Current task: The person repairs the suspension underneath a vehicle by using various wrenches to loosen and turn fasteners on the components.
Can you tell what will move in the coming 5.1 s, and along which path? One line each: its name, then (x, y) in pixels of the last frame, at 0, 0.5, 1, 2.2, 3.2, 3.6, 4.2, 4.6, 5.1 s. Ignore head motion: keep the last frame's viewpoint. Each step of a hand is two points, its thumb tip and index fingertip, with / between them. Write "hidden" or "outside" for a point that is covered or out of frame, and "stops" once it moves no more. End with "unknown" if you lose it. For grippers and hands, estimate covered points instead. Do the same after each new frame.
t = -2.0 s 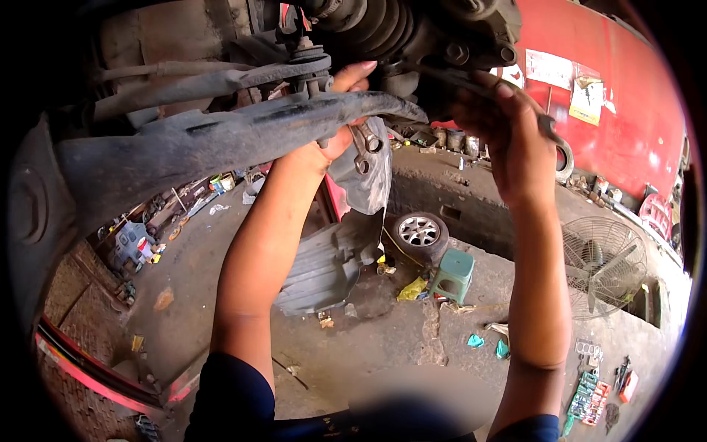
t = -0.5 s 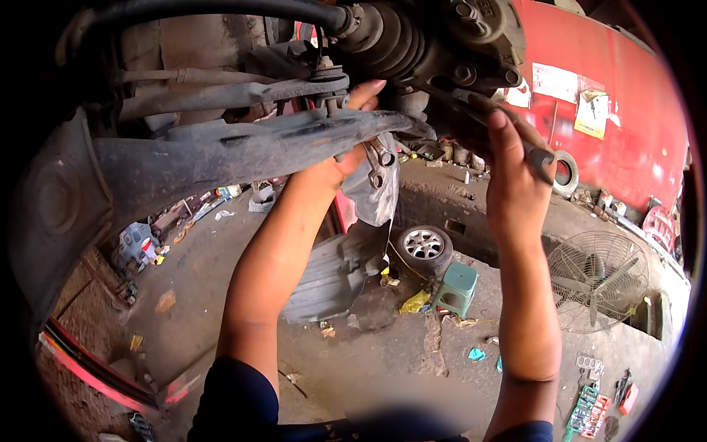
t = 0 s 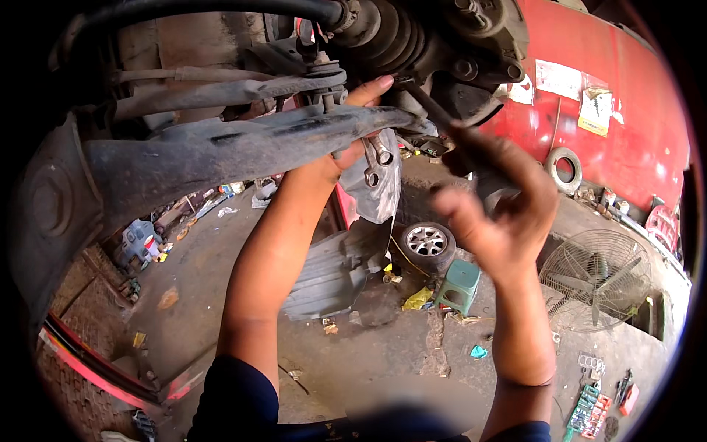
large combination wrench: (453, 133) (487, 114) (492, 99) (488, 97) (489, 100) (490, 103) (487, 101) (487, 108) (493, 104)
second combination wrench: (376, 145) (380, 143) (377, 142) (379, 142) (376, 147) (343, 189) (314, 284) (320, 342) (331, 354)
offset double ring wrench: (367, 152) (372, 152) (368, 152) (371, 152) (370, 156) (347, 202) (311, 287) (318, 345) (331, 358)
left hand: (380, 82)/(373, 105) (379, 71)/(365, 97) (371, 87)/(382, 86) (376, 80)/(361, 103) (377, 83)/(364, 105) (346, 152)/(361, 156) (325, 263)/(335, 266) (332, 329)/(336, 334) (340, 340)/(345, 343)
right hand: (429, 187)/(460, 126) (521, 139)/(496, 108) (553, 114)/(512, 97) (529, 111)/(515, 101) (527, 102)/(524, 116) (518, 107)/(523, 127) (519, 107)/(522, 119) (513, 116)/(515, 125) (528, 111)/(521, 112)

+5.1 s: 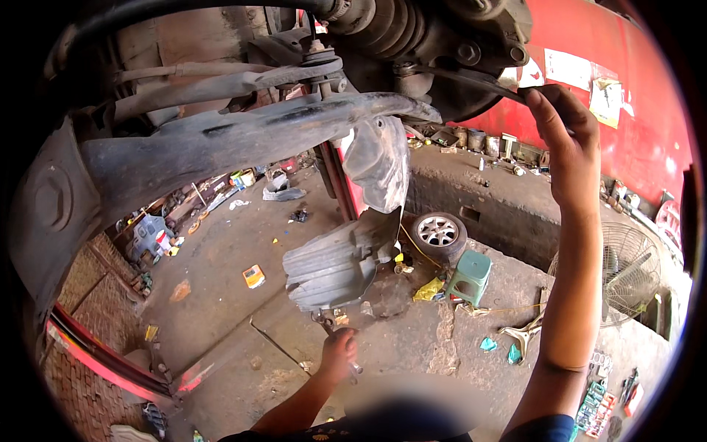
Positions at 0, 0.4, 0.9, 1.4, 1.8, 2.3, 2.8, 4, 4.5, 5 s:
large combination wrench: (497, 90) (495, 94) (495, 92) (499, 85) (503, 88) (537, 128) (543, 179) (556, 186) (569, 216) (488, 291)
second combination wrench: (339, 345) (351, 343) (339, 345) (244, 175) hidden hidden hidden hidden hidden hidden
offset double ring wrench: (339, 349) (351, 349) (339, 349) (242, 181) hidden hidden hidden hidden hidden hidden
left hand: (348, 331)/(353, 334) (368, 338)/(372, 341) (353, 335)/(358, 338) (263, 154)/(267, 162) (265, 83)/(273, 76) (276, 67)/(277, 60) (277, 17)/(272, 13) (249, 23)/(247, 28) (256, 11)/(252, 15) (258, 16)/(252, 19)
right hand: (533, 96)/(526, 97) (530, 103)/(523, 103) (531, 97)/(523, 93) (536, 87)/(526, 89) (536, 98)/(535, 90) (611, 163)/(588, 151) (605, 198)/(586, 192) (610, 207)/(598, 187) (611, 242)/(600, 229) (543, 267)/(527, 278)

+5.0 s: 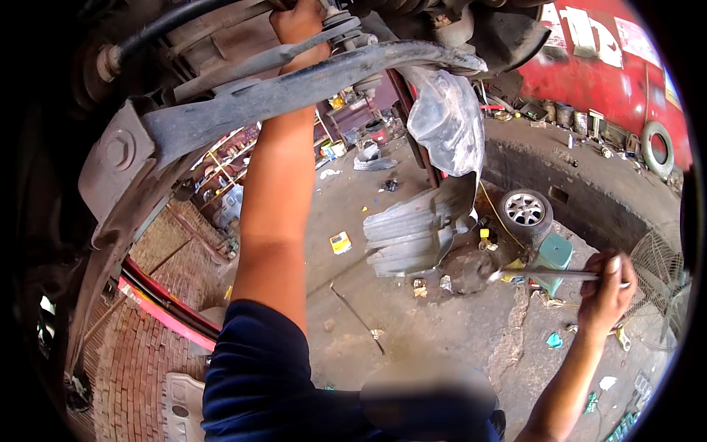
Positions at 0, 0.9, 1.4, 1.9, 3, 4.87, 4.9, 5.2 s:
large combination wrench: (556, 274) (462, 279) (503, 232) (565, 182) (539, 201) (542, 300) (543, 300) (556, 304)
second combination wrench: hidden (449, 230) (501, 249) (558, 206) (535, 211) (537, 312) (538, 312) (549, 317)
offset double ring wrench: hidden (457, 266) (504, 237) (559, 215) (536, 217) (540, 313) (541, 314) (552, 320)
left hand: outside (475, 236)/(488, 251) (270, 37)/(281, 29) outside outside (362, 41)/(362, 40) (364, 41)/(364, 39) (369, 38)/(368, 38)
right hand: (615, 255)/(598, 266) (446, 290)/(447, 285) (483, 261)/(480, 272) (525, 255)/(522, 262) (512, 238)/(515, 254) (518, 328)/(514, 334) (520, 329)/(515, 335) (532, 332)/(526, 340)

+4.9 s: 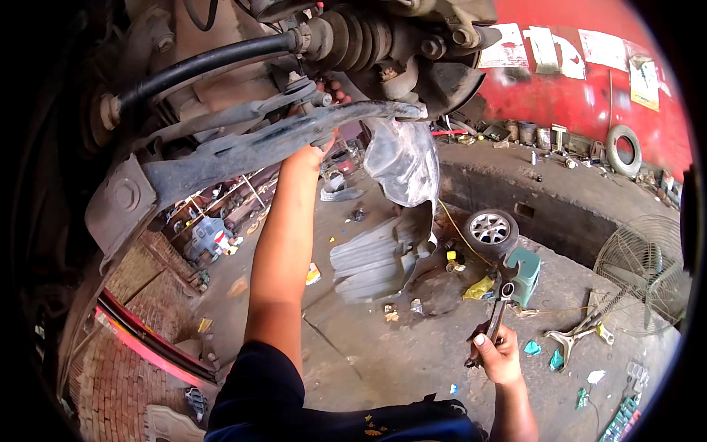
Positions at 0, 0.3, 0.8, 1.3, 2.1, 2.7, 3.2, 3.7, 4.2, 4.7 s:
large combination wrench: (496, 309) (509, 311) (511, 313) (517, 319) (515, 325) (511, 327) (500, 321) (437, 302) (483, 308) (573, 253)
second combination wrench: (492, 320) (503, 323) (504, 326) (510, 330) (509, 336) (505, 338) (494, 330) (429, 290) (421, 299) (386, 273)
offset double ring wrench: (495, 322) (506, 326) (508, 328) (513, 333) (511, 340) (507, 342) (487, 333) (429, 305) (417, 322) (386, 298)
left hand: (319, 88)/(320, 85) (324, 85)/(323, 84) (315, 82)/(321, 80) (321, 77)/(321, 78) (304, 70)/(316, 74) (261, 82)/(285, 74) (346, 210)/(358, 221) (435, 283)/(452, 303) (439, 307)/(438, 314) (385, 267)/(415, 290)
right hand: (476, 337)/(473, 343) (487, 339)/(484, 347) (489, 342)/(486, 348) (494, 346)/(490, 352) (490, 352)/(487, 359) (488, 354)/(485, 360) (467, 349)/(469, 357) (451, 327)/(448, 317) (549, 280)/(535, 295) (552, 285)/(535, 249)

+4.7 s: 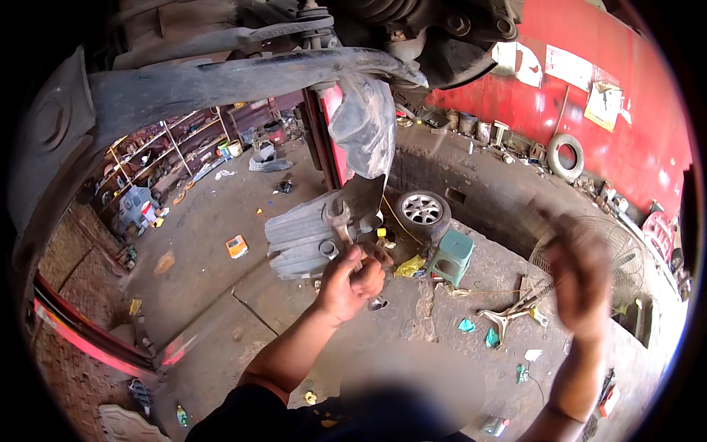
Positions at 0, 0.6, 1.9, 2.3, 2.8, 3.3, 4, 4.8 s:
large combination wrench: (563, 238) (473, 58) (515, 87) (506, 84) (496, 75) (497, 78) (489, 82) (480, 93)
second combination wrench: (351, 249) (368, 325) (456, 90) (485, 116) (620, 292) (577, 263) (562, 122) (568, 139)
offset double ring wrench: (352, 276) (363, 344) (474, 129) (484, 136) (490, 157) (484, 161) (483, 164) (493, 179)
left hand: (350, 243)/(383, 268) (378, 326)/(385, 341) (464, 68)/(507, 59) (468, 65)/(522, 62) (457, 74)/(517, 62) (466, 74)/(520, 66) (475, 78)/(510, 60) (496, 110)/(507, 83)
right hand: (542, 265)/(531, 231) (520, 88)/(507, 65) (607, 112)/(556, 103) (523, 202)/(521, 186) (673, 298)/(657, 295) (580, 292)/(557, 291) (575, 137)/(579, 138) (610, 169)/(585, 191)

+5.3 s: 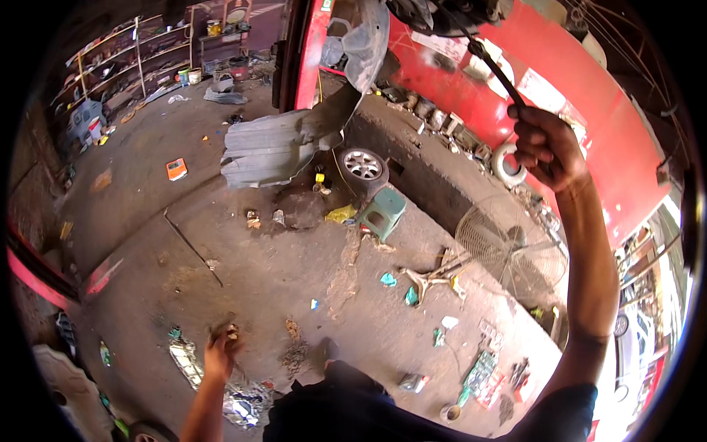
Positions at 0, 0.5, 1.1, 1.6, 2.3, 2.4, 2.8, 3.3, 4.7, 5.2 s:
large combination wrench: (462, 31) (457, 25) (451, 18) (454, 24) (387, 142) (361, 154) (305, 211) (301, 207) (316, 196) (328, 215)
second combination wrench: (505, 86) (482, 79) (484, 83) (493, 78) (400, 194) (380, 211) hidden hidden hidden hidden
offset double ring wrench: (224, 345) (209, 370) (315, 195) (452, 76) (397, 189) (372, 209) (314, 261) (302, 254) (319, 239) (325, 259)
left hand: (222, 332)/(225, 323) (211, 359)/(215, 352) (343, 188)/(348, 196) (464, 19)/(470, 29) (397, 154)/(403, 169) (375, 171)/(379, 182) (321, 234)/(323, 246) (313, 231)/(314, 243) (328, 215)/(329, 226) (336, 234)/(337, 246)
right hand: (527, 112)/(517, 115) (496, 99)/(487, 103) (496, 97)/(469, 100) (513, 101)/(485, 109) (421, 227)/(419, 213) (427, 195)/(429, 163) outside outside outside outside

